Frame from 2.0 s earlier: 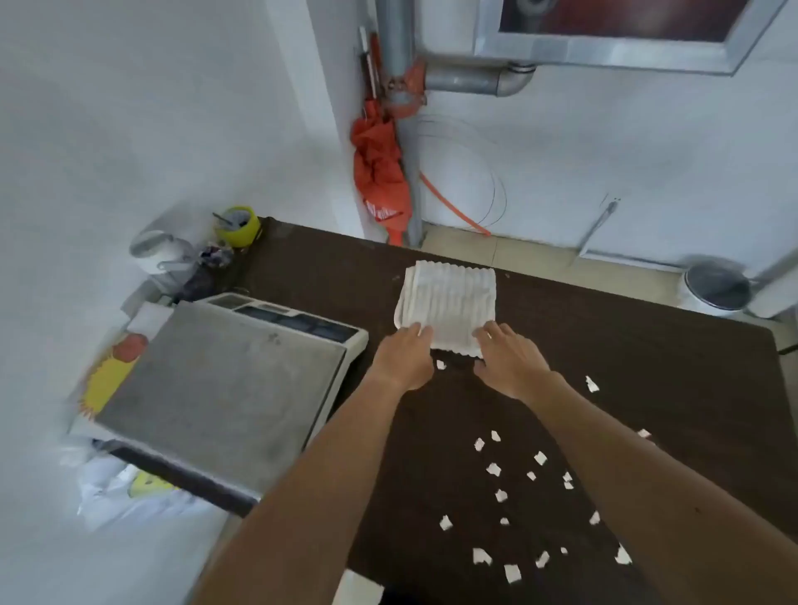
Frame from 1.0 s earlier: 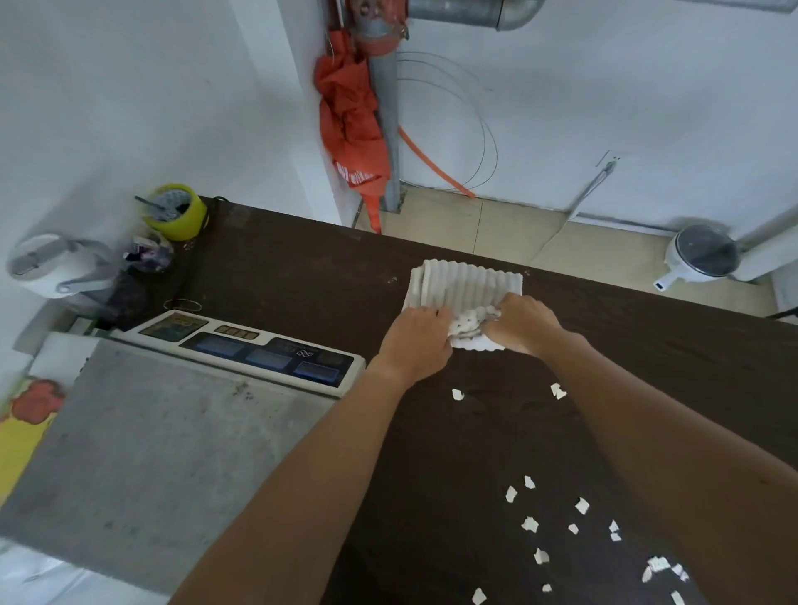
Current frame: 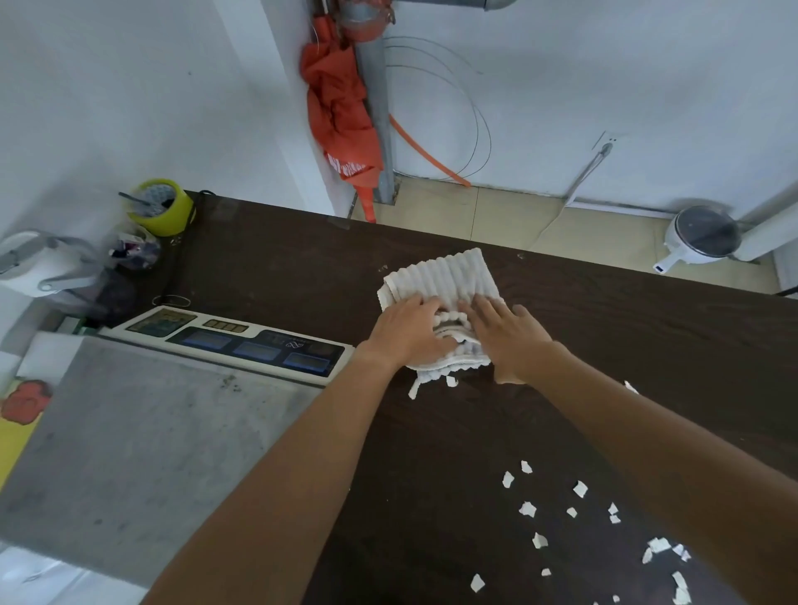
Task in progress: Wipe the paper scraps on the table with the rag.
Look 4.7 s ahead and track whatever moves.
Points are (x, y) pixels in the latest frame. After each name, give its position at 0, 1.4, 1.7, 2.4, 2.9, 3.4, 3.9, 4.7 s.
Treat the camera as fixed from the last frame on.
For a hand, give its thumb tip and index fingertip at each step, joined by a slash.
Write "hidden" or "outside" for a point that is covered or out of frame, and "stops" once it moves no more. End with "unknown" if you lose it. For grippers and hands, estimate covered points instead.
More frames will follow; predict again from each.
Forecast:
white ribbed rag: (444, 312) (438, 388) (481, 447) (602, 546) (616, 556) (402, 524) (391, 563) (590, 591)
white paper scraps: (561, 518) (561, 518) (561, 518) (605, 578) (640, 586) (640, 586) (640, 586) outside
left hand: (457, 337)/(444, 310) (436, 397)/(410, 384) (485, 456)/(457, 431) (595, 549)/(543, 502) (588, 559)/(566, 535) (406, 539)/(364, 511) (397, 564)/(360, 506) (606, 601)/(533, 532)
right hand: (498, 370)/(464, 299) (466, 368)/(465, 363) (514, 431)/(504, 406) (643, 534)/(613, 490) (646, 537)/(626, 483) (447, 499)/(456, 441) (436, 536)/(450, 493) (601, 541)/(608, 501)

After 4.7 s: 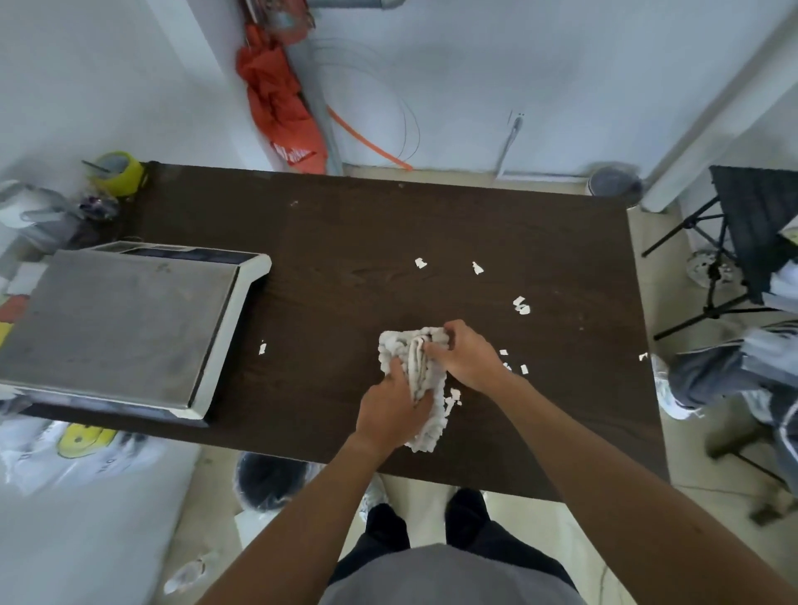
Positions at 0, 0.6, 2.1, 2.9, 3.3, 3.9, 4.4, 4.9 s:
white ribbed rag: (416, 374) (445, 371) (384, 221) (370, 368) (358, 366) (455, 381) (470, 309) (475, 269)
white paper scraps: (459, 398) (489, 388) (482, 368) (482, 368) (482, 368) (491, 396) (489, 382) (489, 382)
left hand: (433, 386)/(392, 357) (455, 376)/(425, 355) (344, 386)/(306, 325) (335, 389)/(306, 324) (322, 392)/(299, 339) (349, 385)/(320, 354) (410, 359)/(404, 312) (426, 358)/(413, 308)
right hand: (426, 344)/(443, 331) (455, 337)/(466, 329) (403, 236)/(405, 208) (397, 382)/(379, 350) (388, 363)/(356, 341) (469, 371)/(452, 365) (495, 311)/(472, 285) (501, 280)/(483, 249)

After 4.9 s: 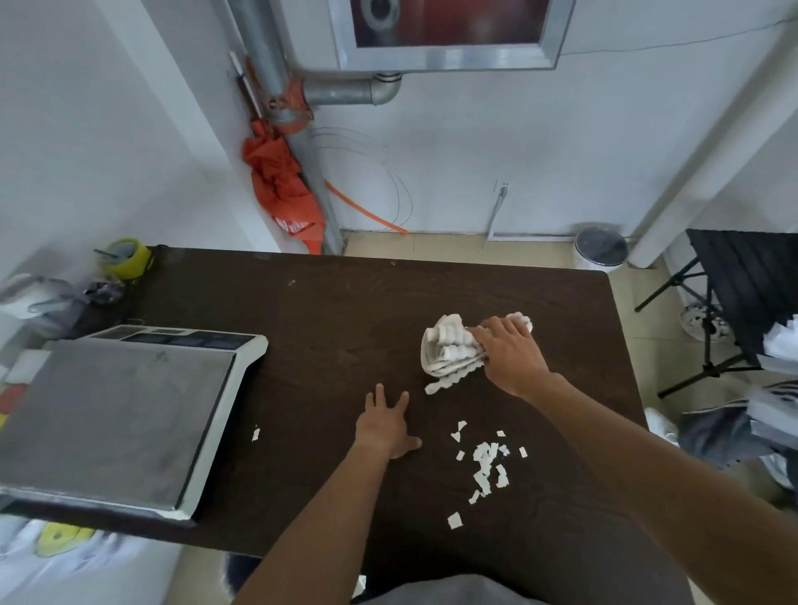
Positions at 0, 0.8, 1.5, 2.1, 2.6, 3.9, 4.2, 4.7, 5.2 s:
white ribbed rag: (461, 348) (484, 355) (469, 427) (439, 433) (419, 366) (372, 286) (414, 282) (490, 284) (464, 334)
white paper scraps: (485, 464) (485, 464) (468, 486) stops
left hand: (417, 441)/(403, 387) (403, 449)/(400, 390) (391, 455)/(401, 390) (395, 453)/(399, 390) (399, 459)/(364, 385) (399, 452)/(347, 369) stops
right hand: (487, 359)/(468, 328) (509, 374)/(500, 354) (474, 448)/(491, 430) (463, 458)/(460, 427) (442, 390)/(440, 359) (387, 279)/(375, 266) (435, 272)/(419, 263) (511, 294)/(510, 283) (475, 355)/(488, 346)

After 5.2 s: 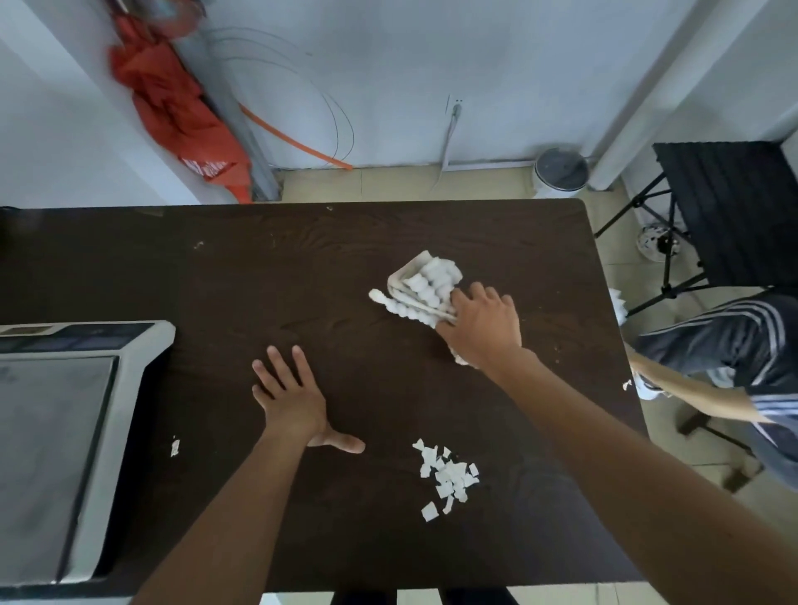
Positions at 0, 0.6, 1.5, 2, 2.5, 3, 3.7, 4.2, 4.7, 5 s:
white ribbed rag: (426, 293) (403, 334) (527, 212) (544, 226) (580, 289) (610, 418) (554, 498) (599, 390) (630, 466) (626, 511)
left hand: (366, 445)/(288, 348) (400, 379)/(398, 271) (505, 218)/(507, 192) (528, 245)/(538, 200) (559, 305)/(578, 265) (567, 432)/(602, 391) (507, 482)/(562, 461) (562, 401)/(575, 366) (594, 457)/(622, 431) (603, 486)/(639, 477)
right hand: (442, 319)/(456, 305) (418, 353)/(413, 319) (545, 210)/(536, 190) (553, 235)/(557, 211) (585, 303)/(596, 277) (605, 437)/(627, 407) (543, 522)/(581, 500) (613, 407)/(606, 364) (629, 497)/(650, 461) (610, 543)/(649, 534)

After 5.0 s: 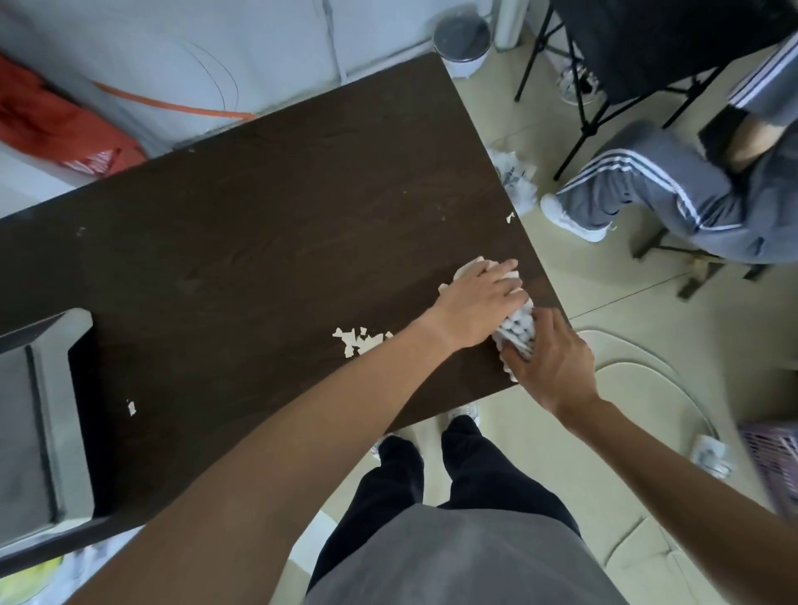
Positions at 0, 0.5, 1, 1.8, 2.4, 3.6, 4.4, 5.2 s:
white ribbed rag: (512, 319) (424, 338) (416, 302) (431, 232) (307, 282) (417, 262) (357, 219) (143, 362)
left hand: (489, 306)/(519, 289) (414, 313)/(440, 302) (395, 279)/(422, 258) (408, 233)/(429, 203) (289, 299)/(288, 259) (376, 256)/(399, 224) (338, 207)/(342, 182) (157, 393)/(116, 368)
right hand: (506, 350)/(534, 330) (408, 359)/(436, 350) (407, 310)/(430, 308) (427, 247)/(453, 237) (329, 288)/(315, 256) (416, 271)/(428, 241) (352, 229)/(372, 210) (171, 353)/(137, 344)

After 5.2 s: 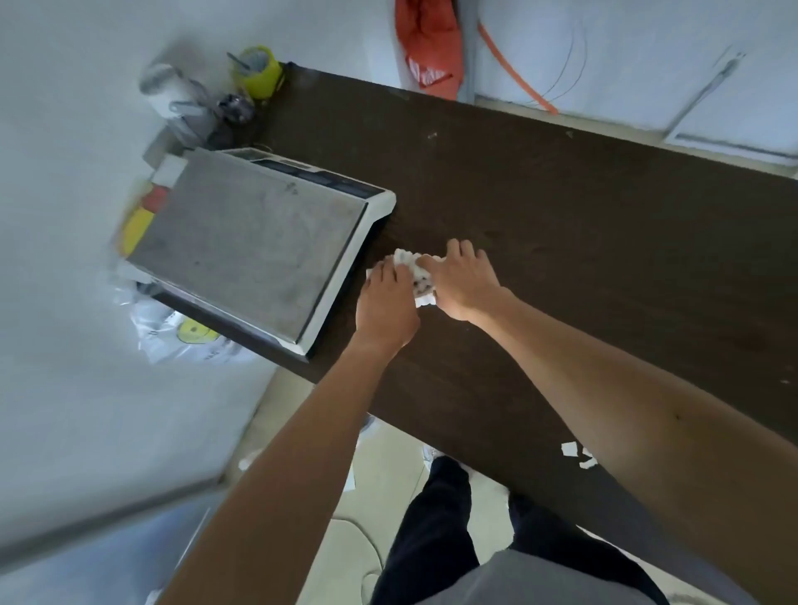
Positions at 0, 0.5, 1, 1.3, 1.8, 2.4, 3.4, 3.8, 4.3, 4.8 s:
white ribbed rag: (416, 277) (370, 310) (366, 378) (407, 381) (556, 386) (433, 386) (574, 384) (612, 402) (588, 375) (546, 372)
left hand: (407, 308)/(398, 265) (375, 332)/(359, 323) (389, 402)/(365, 409) (432, 405)/(413, 421) (579, 411)/(545, 408) (444, 405)/(426, 409) (578, 390)/(555, 372) (611, 409)/(580, 386) (570, 391)/(548, 344) (471, 372)/(456, 345)
right hand: (440, 288)/(422, 259) (378, 324)/(358, 301) (369, 391)/(356, 385) (411, 402)/(385, 397) (563, 391)/(525, 376) (432, 401)/(408, 390) (574, 372)/(549, 364) (624, 398)/(596, 373) (613, 381)/(609, 352) (509, 401)/(526, 336)

